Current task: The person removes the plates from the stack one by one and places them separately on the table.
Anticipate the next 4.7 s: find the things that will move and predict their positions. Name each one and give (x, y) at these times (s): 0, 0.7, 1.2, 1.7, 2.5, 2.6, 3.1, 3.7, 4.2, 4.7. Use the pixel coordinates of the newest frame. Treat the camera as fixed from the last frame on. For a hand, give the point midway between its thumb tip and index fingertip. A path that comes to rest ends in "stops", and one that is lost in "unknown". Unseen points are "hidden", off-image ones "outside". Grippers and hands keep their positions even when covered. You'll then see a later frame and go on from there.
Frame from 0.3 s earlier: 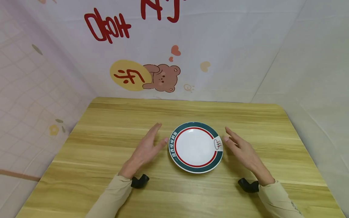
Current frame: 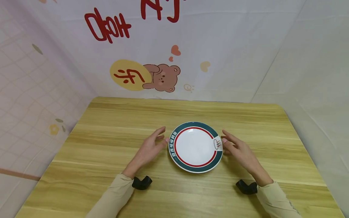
teal-rimmed plate with red ring: (196, 147) (196, 147) (196, 147) (196, 147) (199, 147) (199, 147) (204, 146) (215, 142) (229, 137) (239, 134)
left hand: (168, 133) (170, 139) (170, 141) stops
right hand: (224, 136) (219, 140) (217, 144) (218, 144) (222, 143) (222, 143) (229, 142) (240, 141) (256, 137) (267, 134)

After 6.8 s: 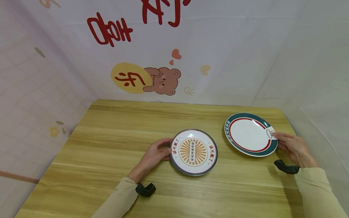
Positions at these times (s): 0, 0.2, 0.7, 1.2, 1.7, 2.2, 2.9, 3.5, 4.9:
right hand: (276, 134) (276, 134) (276, 135) (274, 136) (280, 137) (272, 136) (240, 141) (222, 143) (216, 146)

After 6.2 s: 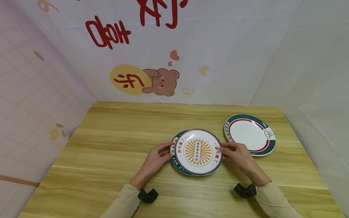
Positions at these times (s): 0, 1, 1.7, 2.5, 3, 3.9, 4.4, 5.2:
white plate with orange sunburst: (199, 152) (207, 152) (220, 157) (236, 168) (244, 173) (255, 178) (259, 182) (263, 187)
right hand: (221, 148) (230, 149) (243, 153) (258, 163) (266, 167) (278, 171) (282, 173) (283, 178)

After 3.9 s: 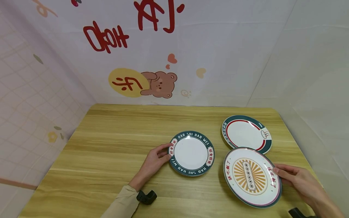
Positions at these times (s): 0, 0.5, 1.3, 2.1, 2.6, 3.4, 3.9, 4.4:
white plate with orange sunburst: (252, 177) (256, 181) (259, 186) stops
right hand: (275, 170) (278, 172) (280, 177) (282, 176) (283, 171) (268, 159) (239, 151) (222, 148)

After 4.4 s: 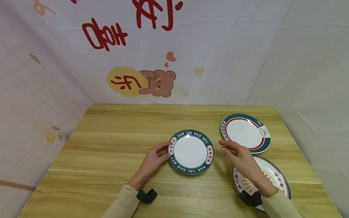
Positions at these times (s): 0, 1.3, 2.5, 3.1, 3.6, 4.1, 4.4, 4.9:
teal-rimmed plate with HAO SHI HAO WEI lettering: (191, 152) (191, 152) (189, 152) (187, 151) (185, 152) (183, 151) (181, 151) (176, 148)
left hand: (171, 149) (170, 148) (167, 148) (166, 148) (164, 149) (162, 149) (159, 150) (154, 149)
right hand: (221, 145) (213, 146) (212, 148) (210, 146) stops

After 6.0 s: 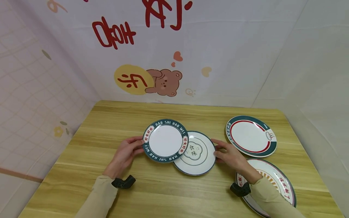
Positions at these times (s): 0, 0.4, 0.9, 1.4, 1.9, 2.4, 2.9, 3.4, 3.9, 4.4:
teal-rimmed plate with HAO SHI HAO WEI lettering: (165, 140) (160, 137) (155, 131) (155, 127) (156, 125) (154, 127) stops
left hand: (144, 141) (139, 136) (134, 130) (134, 126) (136, 123) (135, 125) (134, 126) (134, 125) (142, 131) (159, 143)

